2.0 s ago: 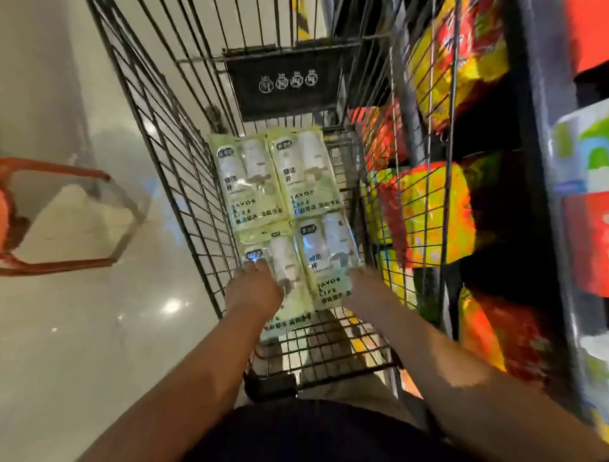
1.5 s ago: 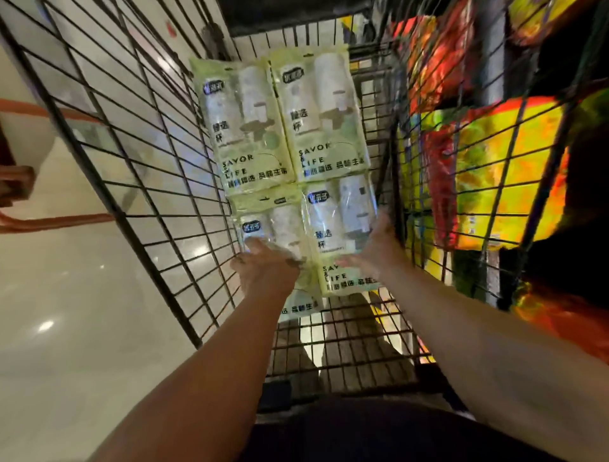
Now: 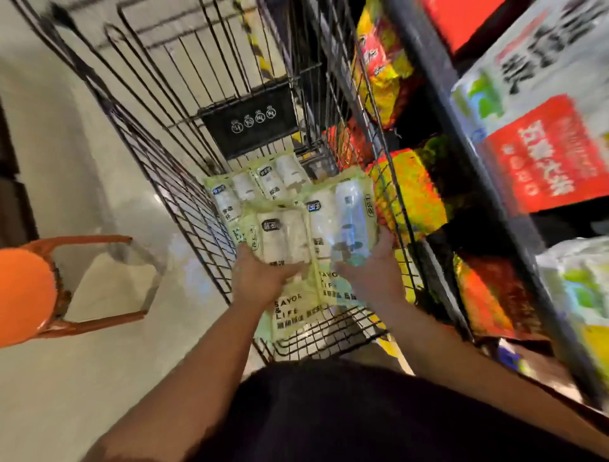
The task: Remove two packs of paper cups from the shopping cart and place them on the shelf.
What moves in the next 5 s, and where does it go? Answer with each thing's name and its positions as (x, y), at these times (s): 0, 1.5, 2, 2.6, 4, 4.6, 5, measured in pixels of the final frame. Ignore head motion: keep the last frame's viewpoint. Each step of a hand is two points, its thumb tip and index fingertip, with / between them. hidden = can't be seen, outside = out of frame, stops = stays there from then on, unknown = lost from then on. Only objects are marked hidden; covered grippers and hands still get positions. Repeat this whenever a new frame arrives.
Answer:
green pack of paper cups: (343, 238) hidden hidden hidden outside outside outside

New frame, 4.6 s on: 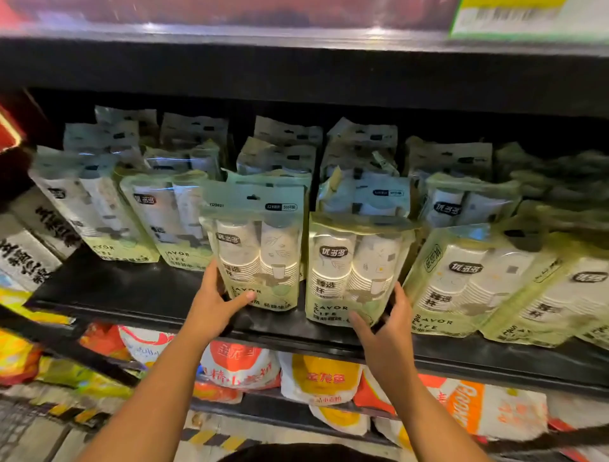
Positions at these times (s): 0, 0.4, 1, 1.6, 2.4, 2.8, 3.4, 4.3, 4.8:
left hand: (253, 296)/(232, 255) (235, 366)/(227, 344) outside outside outside outside outside outside outside
right hand: (349, 313)/(388, 281) (362, 368)/(357, 368) (249, 459)/(247, 415) outside outside outside outside outside outside

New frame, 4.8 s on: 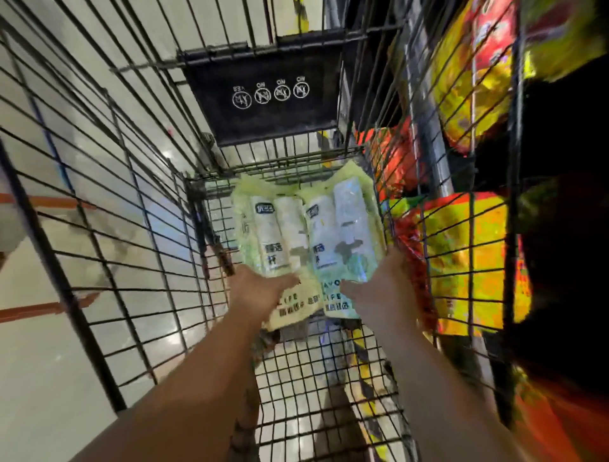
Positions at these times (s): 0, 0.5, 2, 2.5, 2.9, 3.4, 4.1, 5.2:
green pack of paper cups: (276, 250) (229, 340) hidden hidden hidden hidden hidden hidden
green pack of paper cups: (343, 238) (361, 260) hidden hidden hidden hidden hidden hidden
left hand: (299, 278)/(262, 276) (268, 436)/(204, 389) unknown
right hand: (340, 284)/(382, 254) (369, 384)/(405, 305) unknown

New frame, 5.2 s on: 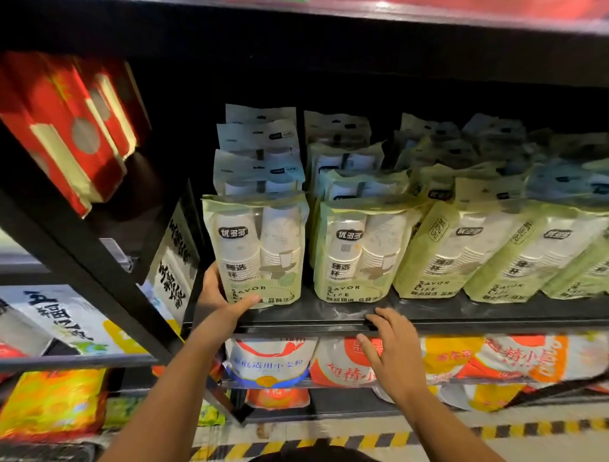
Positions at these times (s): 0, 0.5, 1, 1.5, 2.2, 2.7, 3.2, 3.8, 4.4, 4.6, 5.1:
green pack of paper cups: (362, 250) (362, 250) (356, 247) (338, 244) (337, 253) (337, 253) (337, 253) (337, 253) (337, 253) (337, 253) hidden
left hand: (258, 297)/(229, 262) (261, 294)/(235, 270) (374, 309)/(328, 271) (386, 291)/(314, 270) (400, 341)/(375, 314) (389, 338)/(369, 316) (458, 343)/(431, 329) (528, 335)/(493, 320) (555, 331)/(508, 324) (566, 348)/(530, 325) (592, 339)/(552, 323)
right hand: (362, 335)/(369, 320) (371, 333)/(377, 314) (433, 338)/(436, 318) (458, 349)/(450, 318) (453, 300)/(468, 286) (442, 290)/(458, 285) (537, 299)/(556, 288) outside outside outside outside

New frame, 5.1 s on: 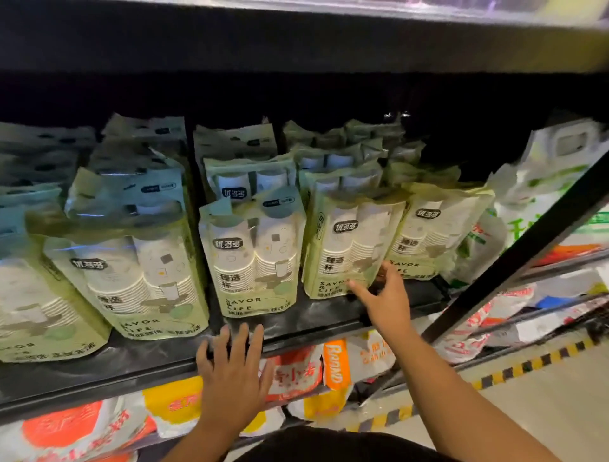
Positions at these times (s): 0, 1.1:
left hand: (267, 367)/(249, 349) (323, 337)/(303, 322)
right hand: (349, 280)/(370, 264) (390, 265)/(451, 244)

